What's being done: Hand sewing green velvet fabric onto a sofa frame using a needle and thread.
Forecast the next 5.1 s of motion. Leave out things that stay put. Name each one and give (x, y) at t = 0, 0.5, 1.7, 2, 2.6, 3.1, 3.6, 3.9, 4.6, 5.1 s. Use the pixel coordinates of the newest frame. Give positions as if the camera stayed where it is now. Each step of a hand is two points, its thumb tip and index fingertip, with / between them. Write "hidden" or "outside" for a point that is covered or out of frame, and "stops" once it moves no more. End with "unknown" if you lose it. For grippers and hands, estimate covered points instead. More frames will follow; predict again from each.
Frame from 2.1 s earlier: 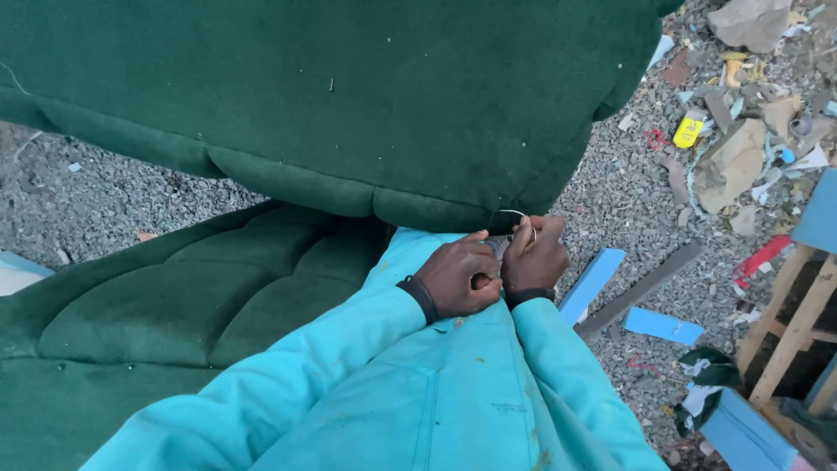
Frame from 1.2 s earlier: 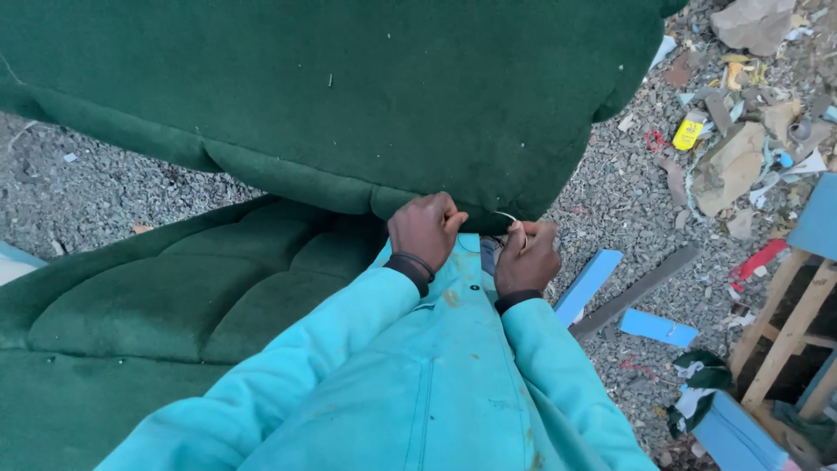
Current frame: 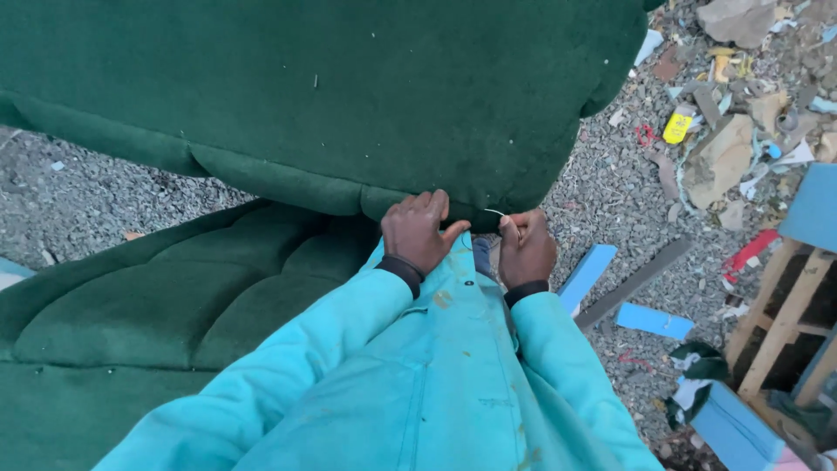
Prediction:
curved metal needle: (504, 215) (495, 217) (456, 212) (398, 220) (659, 138) (645, 215) (795, 218) (490, 202) (486, 199) (475, 200)
black sewing thread: hidden hidden hidden hidden (609, 221) (525, 274) (683, 288) (589, 269) (476, 246) (464, 251)
left hand: (466, 228)/(439, 220) (463, 229)/(440, 199) (446, 223)/(440, 227) (399, 225)/(382, 244) (442, 202)/(409, 225) (401, 240)/(347, 258) (464, 226)/(453, 217) (451, 220)/(439, 224) (459, 233)/(449, 234) (435, 216)/(424, 214)
right hand: (506, 220)/(513, 224) (492, 217)/(505, 223) (482, 216)/(497, 193) (403, 212)/(398, 207) (697, 156)/(678, 152) (683, 245)/(668, 223) (761, 227)/(762, 221) (491, 206)/(500, 204) (494, 202)/(504, 202) (484, 201)/(495, 198)

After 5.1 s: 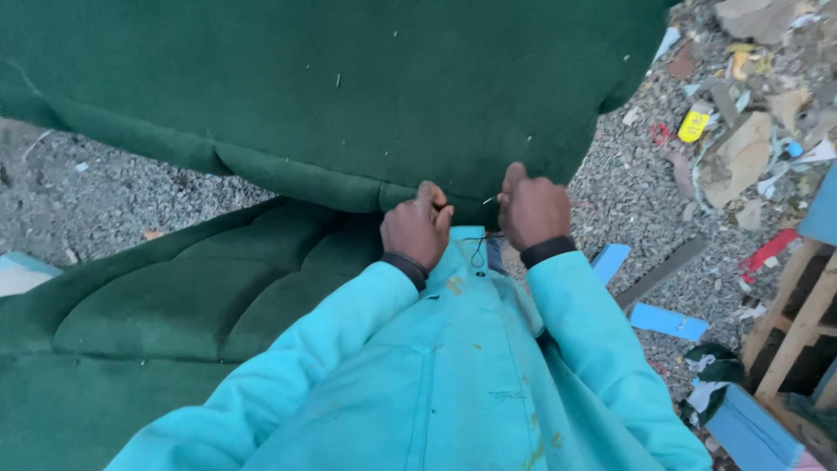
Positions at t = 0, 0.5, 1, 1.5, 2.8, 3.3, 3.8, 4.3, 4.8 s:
curved metal needle: (492, 199) (467, 215) (508, 193) (593, 149) hidden (565, 214) (460, 213) (486, 210) (555, 239)
black sewing thread: (480, 250) (480, 254) (517, 243) (581, 224) hidden hidden hidden hidden (549, 264)
left hand: (452, 215)/(441, 212) (468, 224)/(450, 228) (426, 242)/(417, 258) (505, 209)/(530, 209) (476, 220)/(484, 230) (461, 221)/(458, 227) (448, 184)/(440, 188) (446, 196)/(434, 203) (429, 183)/(418, 189)
right hand: (500, 200)/(512, 197) (492, 202)/(500, 198) (433, 236)/(434, 223) (644, 155)/(612, 153) (684, 245)/(675, 267) (587, 218)/(576, 231) (468, 218)/(478, 218) (499, 196)/(492, 198) (564, 238)/(555, 235)

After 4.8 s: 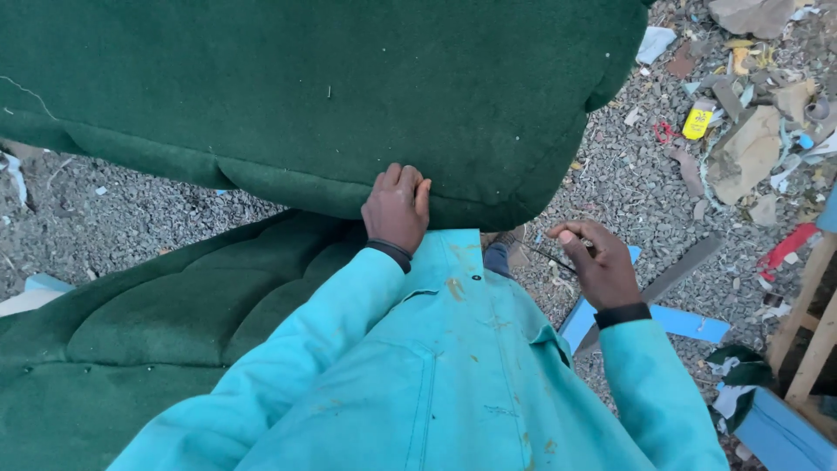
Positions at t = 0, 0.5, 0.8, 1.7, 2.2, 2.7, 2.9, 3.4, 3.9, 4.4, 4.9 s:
curved metal needle: (555, 233) (529, 257) (525, 248) (530, 248) (536, 245) hidden hidden hidden hidden hidden hidden
left hand: (427, 183)/(416, 190) (434, 185)/(420, 186) (434, 188)/(420, 186) (465, 217)/(463, 206) (468, 210)/(461, 200) (467, 206)/(459, 195) (467, 208)/(465, 198) (471, 202)/(473, 199) (480, 216)/(481, 216) (476, 217)/(474, 217) (466, 219)/(468, 214)
right hand: (563, 231)/(554, 229) (534, 262)/(546, 272) (535, 257)/(550, 274) (535, 251)/(554, 274) (539, 249)/(556, 273) (561, 261)/(578, 290) (556, 259)/(571, 282) (567, 258)/(582, 287) (604, 263)/(609, 281) (639, 280)/(645, 299) (676, 312)/(696, 345)

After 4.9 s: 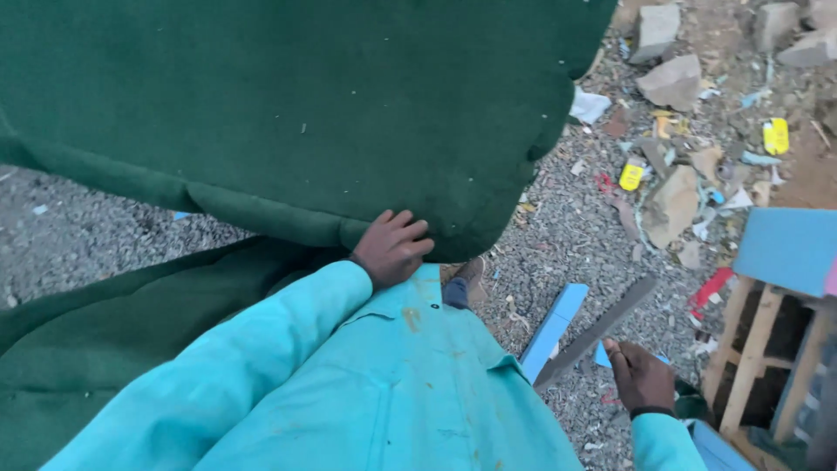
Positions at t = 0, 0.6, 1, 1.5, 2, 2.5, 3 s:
black sewing thread: hidden (657, 409) (701, 395) hidden hidden hidden hidden
left hand: (422, 254)/(424, 249) (422, 247)/(422, 245) (434, 258)/(435, 258) (446, 247)/(432, 259) (371, 193)/(332, 180) (398, 223)/(360, 212) (471, 252)/(484, 230)
right hand: (608, 344)/(626, 375) (692, 377)/(667, 395) outside/(816, 433) unknown

